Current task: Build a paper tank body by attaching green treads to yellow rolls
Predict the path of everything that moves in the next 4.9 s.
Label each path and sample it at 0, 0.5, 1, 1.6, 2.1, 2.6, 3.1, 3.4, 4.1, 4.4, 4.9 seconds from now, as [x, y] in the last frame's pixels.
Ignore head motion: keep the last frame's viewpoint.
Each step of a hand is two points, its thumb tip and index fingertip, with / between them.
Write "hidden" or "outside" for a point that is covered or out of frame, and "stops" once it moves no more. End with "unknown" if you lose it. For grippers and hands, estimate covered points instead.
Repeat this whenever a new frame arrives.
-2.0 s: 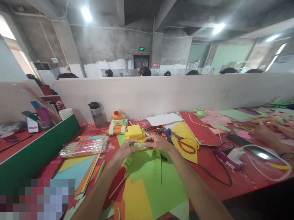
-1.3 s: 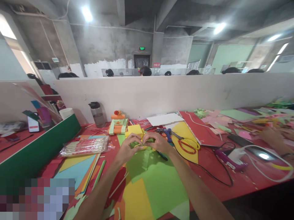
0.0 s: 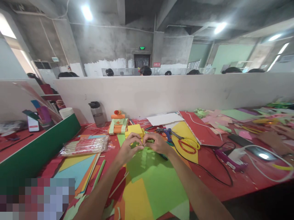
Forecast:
pleated green paper strip: [144, 149] [143, 147] [141, 145] [141, 143] [140, 141] [139, 133] [148, 134] [145, 133] [144, 145] [141, 139] [140, 140]
left hand: [144, 147]/[142, 146] [142, 142]/[141, 143] [141, 141]/[139, 143] [140, 141]/[140, 143] [139, 140]/[139, 141] [129, 133]/[130, 133] [125, 133]/[124, 126] [128, 134]/[128, 128] [143, 146]/[141, 132] [140, 141]/[141, 139] [140, 141]/[141, 140]
right hand: [143, 145]/[143, 145] [143, 142]/[143, 143] [141, 141]/[142, 142] [140, 141]/[141, 141] [142, 138]/[143, 138] [152, 131]/[150, 127] [154, 129]/[153, 125] [149, 131]/[147, 128] [144, 135]/[142, 135] [144, 136]/[144, 138] [143, 138]/[141, 140]

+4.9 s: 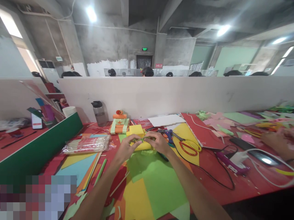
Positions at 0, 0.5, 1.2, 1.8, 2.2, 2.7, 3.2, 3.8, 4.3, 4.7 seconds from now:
left hand: [142, 141]/[143, 140] [142, 143]/[142, 142] [140, 141]/[141, 141] [139, 139]/[138, 139] [140, 140]/[140, 138] [141, 141]/[140, 141] [142, 142]/[142, 143] [142, 142]/[142, 142] [142, 142]/[141, 142] [134, 136]/[133, 134]
right hand: [144, 139]/[142, 141] [143, 139]/[141, 138] [144, 139]/[142, 137] [147, 136]/[146, 134] [145, 139]/[144, 136] [144, 141]/[143, 139] [144, 141]/[142, 139] [144, 140]/[142, 139] [144, 140]/[142, 139] [149, 139]/[147, 135]

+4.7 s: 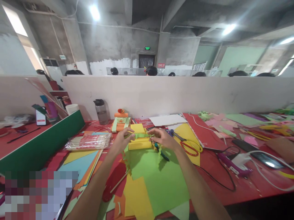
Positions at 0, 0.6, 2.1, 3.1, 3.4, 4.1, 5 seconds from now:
pleated green paper strip: [142, 136] [148, 129] [151, 139] [145, 136] [144, 136] [145, 135] [143, 139]
left hand: [135, 135]/[135, 133] [126, 135]/[129, 134] [148, 147]/[148, 140] [145, 140]/[143, 136] [143, 139]/[142, 139] [142, 137]/[141, 137] [140, 135]/[140, 138]
right hand: [150, 137]/[148, 134] [169, 126]/[166, 124] [159, 129]/[161, 131] [146, 139]/[144, 134] [145, 139]/[144, 134] [143, 138]/[143, 135] [145, 138]/[142, 138]

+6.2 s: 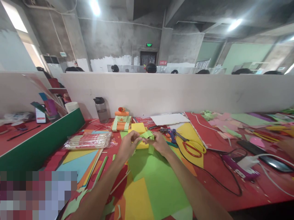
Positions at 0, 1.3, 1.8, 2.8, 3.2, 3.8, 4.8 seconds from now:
pleated green paper strip: [146, 136] [146, 134] [148, 134] [149, 134] [149, 134] [145, 139] [145, 148]
right hand: [143, 140]/[144, 143] [147, 132]/[147, 136] [145, 135]/[145, 135] [145, 135]/[146, 137] [145, 136]/[147, 138] [149, 131]/[150, 125] [144, 136]/[142, 136]

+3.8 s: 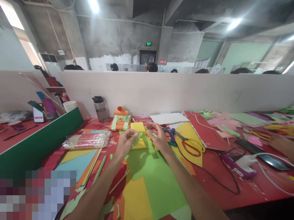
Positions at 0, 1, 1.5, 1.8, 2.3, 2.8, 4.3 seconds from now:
pleated green paper strip: [144, 138] [144, 147] [140, 146] [139, 149] [138, 152] [138, 153] [141, 154]
right hand: [148, 131]/[149, 124] [143, 135]/[141, 135] stops

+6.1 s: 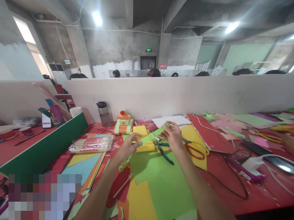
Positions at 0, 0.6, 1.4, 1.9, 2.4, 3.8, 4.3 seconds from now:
pleated green paper strip: [144, 141] [147, 138] [157, 131] [146, 134] [122, 142] [134, 169] [134, 171]
left hand: [143, 142]/[142, 137] [139, 143]/[136, 145] [125, 133]/[122, 129] [107, 127]/[105, 130] [106, 129]/[105, 131] [131, 138]/[128, 137] [132, 136]/[129, 136]
right hand: [164, 126]/[167, 122] [172, 124]/[175, 120] [197, 124]/[203, 122] [183, 124]/[184, 120] [175, 155]/[160, 150] [147, 142]/[147, 130] [150, 141]/[149, 128]

